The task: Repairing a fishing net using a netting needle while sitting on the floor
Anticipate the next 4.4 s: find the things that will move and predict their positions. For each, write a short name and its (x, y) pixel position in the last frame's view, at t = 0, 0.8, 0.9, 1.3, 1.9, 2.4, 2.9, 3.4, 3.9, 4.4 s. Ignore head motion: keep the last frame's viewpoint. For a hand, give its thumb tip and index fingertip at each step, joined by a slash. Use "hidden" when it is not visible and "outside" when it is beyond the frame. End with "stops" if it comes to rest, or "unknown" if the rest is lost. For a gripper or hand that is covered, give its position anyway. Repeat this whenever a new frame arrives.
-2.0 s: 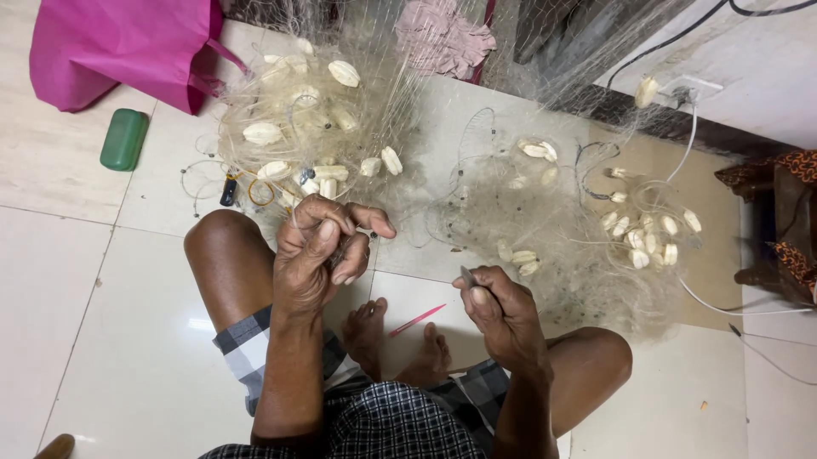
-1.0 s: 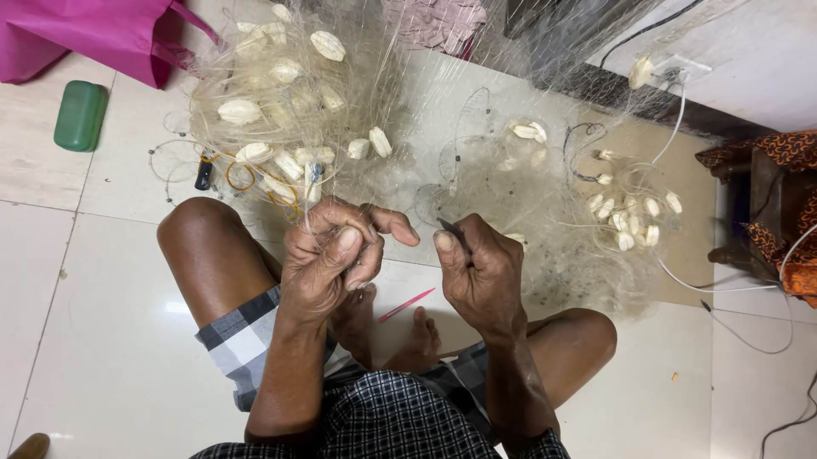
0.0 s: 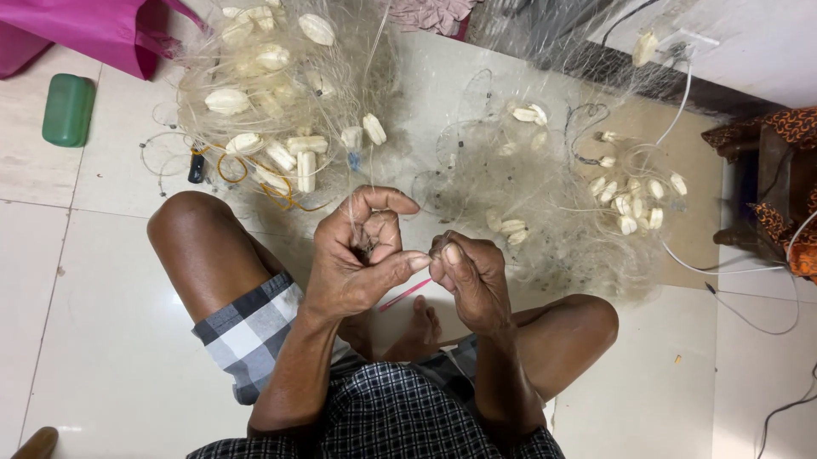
small dark knife: (439, 245) (441, 248) (441, 248) (440, 254) (486, 260) (463, 276) (497, 276) (502, 276) (496, 275) (506, 283)
left hand: (425, 261)/(410, 210) (436, 263)/(436, 256) (439, 264)/(438, 259) (436, 265)/(434, 268) (383, 218)/(396, 185) (360, 196)/(371, 186) (341, 202)/(355, 194) (332, 204)/(344, 197) (374, 218)/(378, 196) (367, 218)/(383, 212)
right hand: (450, 243)/(437, 279) (449, 252)/(440, 290) (449, 252)/(441, 291) (446, 262)/(444, 300) (454, 244)/(474, 218) (452, 244)/(453, 240) (490, 251)/(492, 248) (500, 254)/(505, 252) (488, 254)/(491, 252) (500, 255)/(505, 253)

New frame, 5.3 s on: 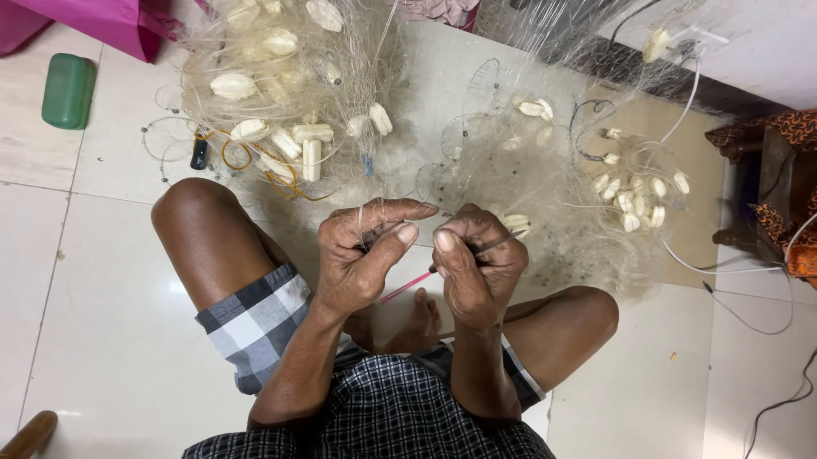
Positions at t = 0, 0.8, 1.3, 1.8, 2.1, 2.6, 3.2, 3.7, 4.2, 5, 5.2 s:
small dark knife: (483, 249) (471, 253) (437, 249) (433, 245) (442, 249) (457, 255) (473, 262) (494, 265) (480, 257) stops
left hand: (410, 230)/(422, 211) (425, 235)/(425, 225) (412, 231)/(414, 222) (414, 233)/(412, 224) (421, 236)/(420, 228) (427, 238)/(432, 233) (393, 209)/(410, 203) (377, 203)/(402, 195) (378, 208)/(403, 197) (391, 230)/(382, 181) (386, 231)/(378, 195)
right hand: (445, 236)/(444, 234) (444, 241)/(448, 227) (426, 256)/(415, 250) (426, 247)/(412, 253) (441, 236)/(416, 261) (451, 232)/(430, 272) (496, 261)/(450, 261) (458, 239)/(468, 224) (431, 232)/(455, 189) (445, 230)/(471, 203) (447, 230)/(472, 208)

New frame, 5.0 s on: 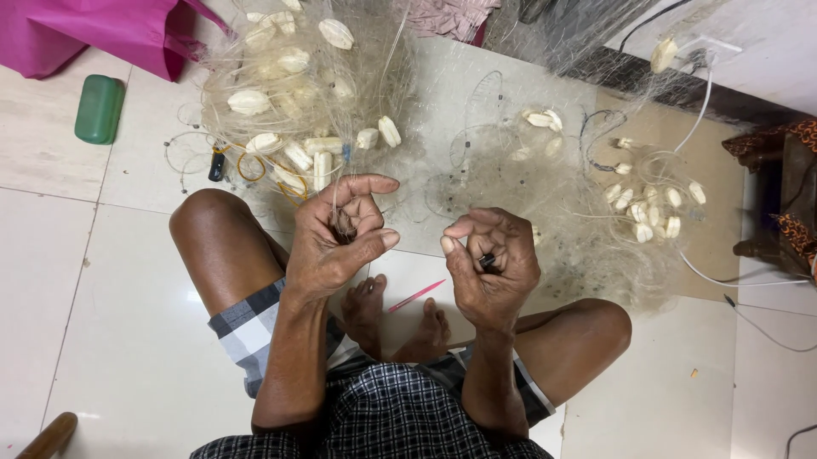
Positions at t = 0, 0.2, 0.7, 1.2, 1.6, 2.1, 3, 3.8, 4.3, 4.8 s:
left hand: (398, 235)/(390, 189) (394, 237)/(386, 202) (399, 245)/(395, 228) (406, 251)/(400, 232) (404, 249)/(402, 234) (407, 251)/(404, 240) (412, 249)/(412, 240) (421, 247)/(417, 239) (432, 261)/(429, 250) (425, 248)/(426, 242)
right hand: (450, 236)/(475, 210) (451, 236)/(476, 215) (445, 228)/(473, 204) (450, 233)/(480, 218) (464, 243)/(491, 237) (439, 236)/(476, 217) (462, 239)/(499, 224) (472, 242)/(507, 230) (473, 242)/(506, 241) (458, 246)/(493, 245)

